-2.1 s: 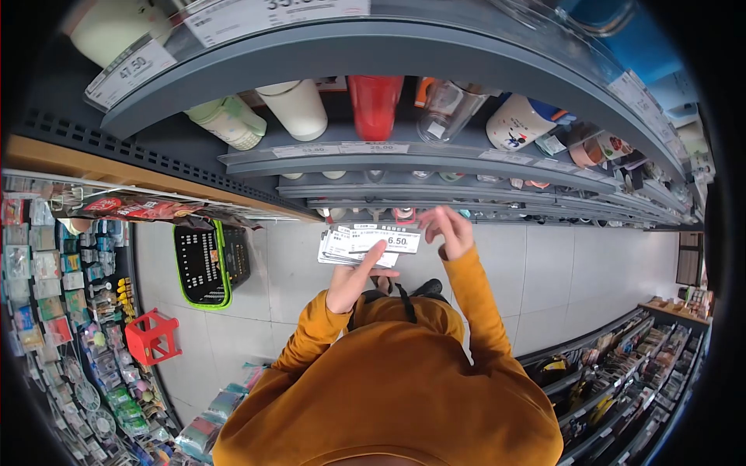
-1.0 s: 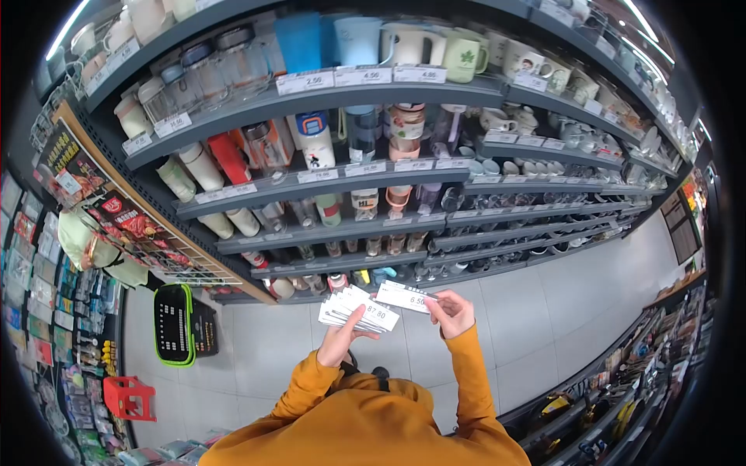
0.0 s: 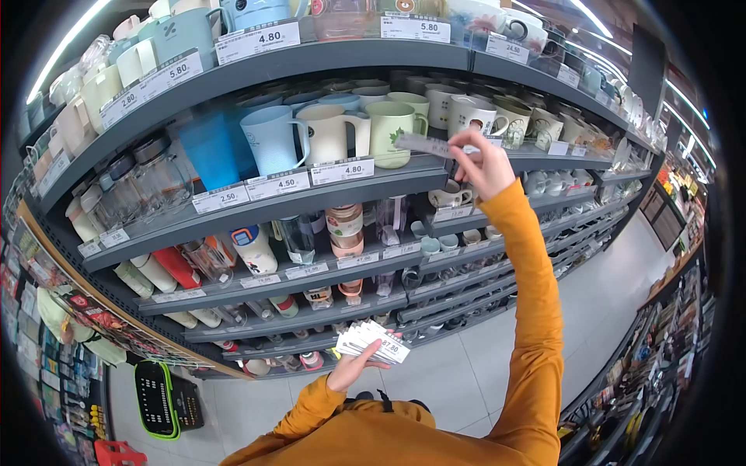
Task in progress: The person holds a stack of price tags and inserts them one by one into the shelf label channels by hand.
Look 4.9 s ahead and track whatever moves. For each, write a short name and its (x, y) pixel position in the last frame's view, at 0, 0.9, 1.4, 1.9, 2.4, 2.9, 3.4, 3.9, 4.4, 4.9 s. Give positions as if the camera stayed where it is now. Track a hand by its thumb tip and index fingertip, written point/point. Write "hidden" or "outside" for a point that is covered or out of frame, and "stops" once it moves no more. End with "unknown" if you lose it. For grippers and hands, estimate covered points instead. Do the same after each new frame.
stack of white price tags: (369, 343) (423, 353) (425, 354) (423, 351) (420, 351) (422, 352) (443, 361) (465, 358) (467, 364) (462, 369)
6.50 price tag: (427, 146) (409, 128) (406, 136) (404, 146) (410, 161) stops
87.80 price tag: (384, 344) (433, 348) (434, 349) (433, 347) (431, 347) (435, 343) (463, 343) (486, 309) (487, 296) (481, 302)
33.00 price tag: hidden hidden hidden hidden hidden hidden (453, 361) (472, 358) (475, 362) (470, 366)
left hand: (378, 341)/(389, 331) (428, 348)/(430, 336) (430, 349)/(430, 339) (428, 346)/(429, 335) (427, 346)/(427, 335) (432, 346)/(431, 340) (454, 355)/(451, 348) (477, 353)/(472, 341) (477, 358)/(471, 345) (473, 363)/(470, 353)
right hand: (455, 152)/(455, 146) (443, 131)/(435, 126) (440, 132)/(431, 131) (437, 141)/(427, 140) (442, 147)/(429, 142) (449, 342)/(448, 333) (472, 344)/(471, 333) (504, 315)/(502, 313) (509, 301)/(501, 292) unknown

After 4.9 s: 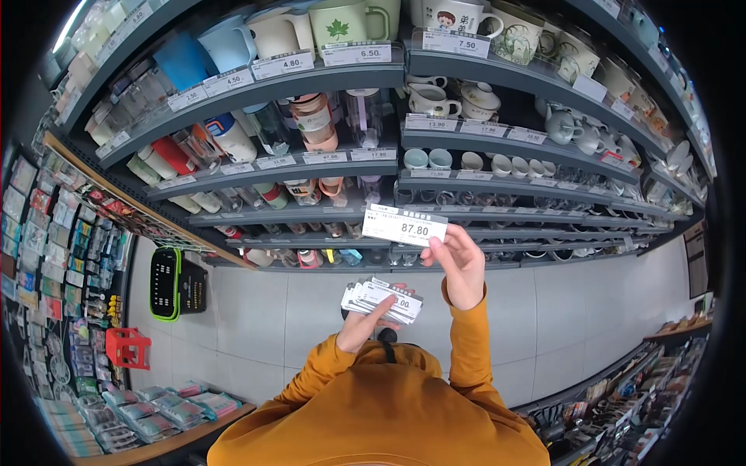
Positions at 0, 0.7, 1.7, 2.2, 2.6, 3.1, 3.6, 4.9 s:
stack of white price tags: (381, 302) (361, 309) (199, 287) (187, 285) (184, 283) (188, 274) (186, 274) (203, 299)
87.80 price tag: (402, 225) (390, 231) (248, 249) (254, 244) (271, 204) (279, 208) stops
33.00 price tag: (392, 302) (373, 307) (204, 287) (191, 285) (188, 281) (191, 271) (190, 271) (211, 295)
left hand: (393, 299)/(401, 287) (371, 307)/(376, 306) (201, 285)/(212, 278) (187, 281)/(199, 277) (185, 279)/(194, 274) (189, 268)/(198, 263) (187, 268)/(196, 263) (205, 298)/(212, 295)

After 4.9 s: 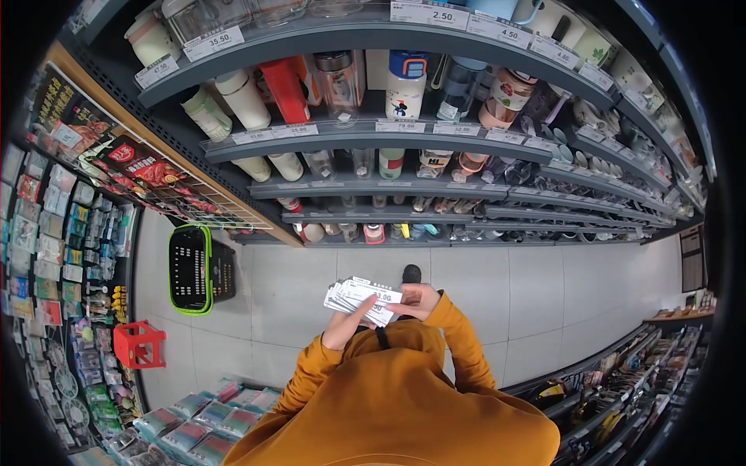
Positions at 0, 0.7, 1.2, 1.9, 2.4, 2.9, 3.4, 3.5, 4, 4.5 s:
stack of white price tags: (361, 301) (355, 302) (350, 307) (358, 314) (370, 330) (400, 317) (326, 255) (313, 247) (306, 238) (293, 225)
33.00 price tag: (373, 294) (388, 246) (386, 251) (398, 260) (391, 257) (407, 226) (345, 112) (342, 117) (342, 124) (342, 126)
42.50 price tag: hidden (365, 301) (359, 306) (366, 311) (378, 327) (410, 314) (336, 253) (321, 244) (313, 236) (312, 214)
left hand: (372, 298)/(374, 293) (367, 303)/(371, 286) (360, 308)/(366, 292) (368, 317)/(372, 300) (382, 330)/(384, 314) (412, 316)/(409, 306) (339, 252)/(345, 245) (323, 243)/(328, 238) (314, 236)/(320, 235) (311, 216)/(319, 214)
right hand: (392, 309)/(396, 308) (415, 265)/(415, 266) (411, 270)/(410, 270) (421, 279)/(419, 278) (419, 276)/(418, 266) (436, 234)/(433, 224) (368, 111)/(364, 107) (363, 114)/(361, 111) (360, 117)/(357, 111) (341, 222)/(345, 217)

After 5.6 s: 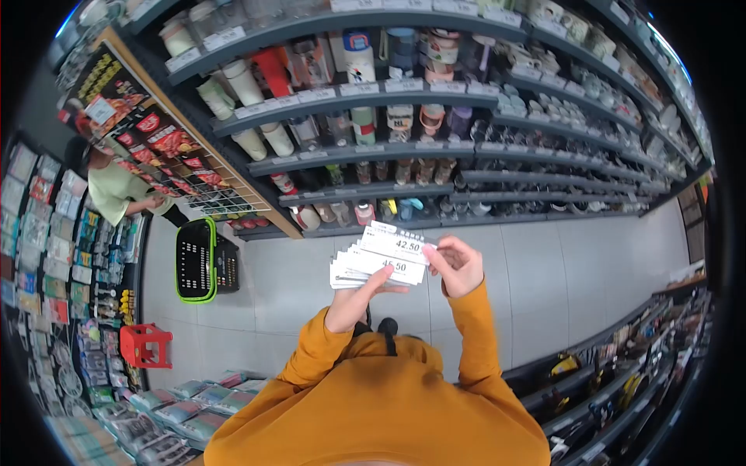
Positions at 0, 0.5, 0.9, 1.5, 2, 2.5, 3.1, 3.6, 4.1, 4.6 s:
stack of white price tags: (373, 267) (362, 283) (346, 263) (278, 198) (267, 183) (269, 189) (315, 210) (429, 294) (483, 337) (465, 345)
42.50 price tag: (395, 243) (390, 242) (355, 136) outside (279, 10) (278, 18) stops
45.50 price tag: (389, 268) (373, 282) (358, 262) (287, 191) (275, 174) (277, 180) (330, 204) (464, 242) (586, 238) (570, 241)
left hand: (387, 268)/(393, 251) (375, 282)/(380, 263) (359, 262)/(366, 248) (286, 194)/(292, 190) (274, 176)/(281, 174) (277, 182)/(282, 182) (329, 205)/(333, 210) (440, 298)/(446, 283) (495, 341)/(501, 325) (477, 347)/(482, 333)
right hand: (426, 252)/(430, 252) (416, 246)/(417, 237) (384, 137)/(383, 129) outside (290, 1)/(292, 1) (292, 65)/(295, 56) (349, 211)/(355, 212) (490, 253)/(488, 253) (609, 250)/(605, 253) (595, 257)/(592, 251)

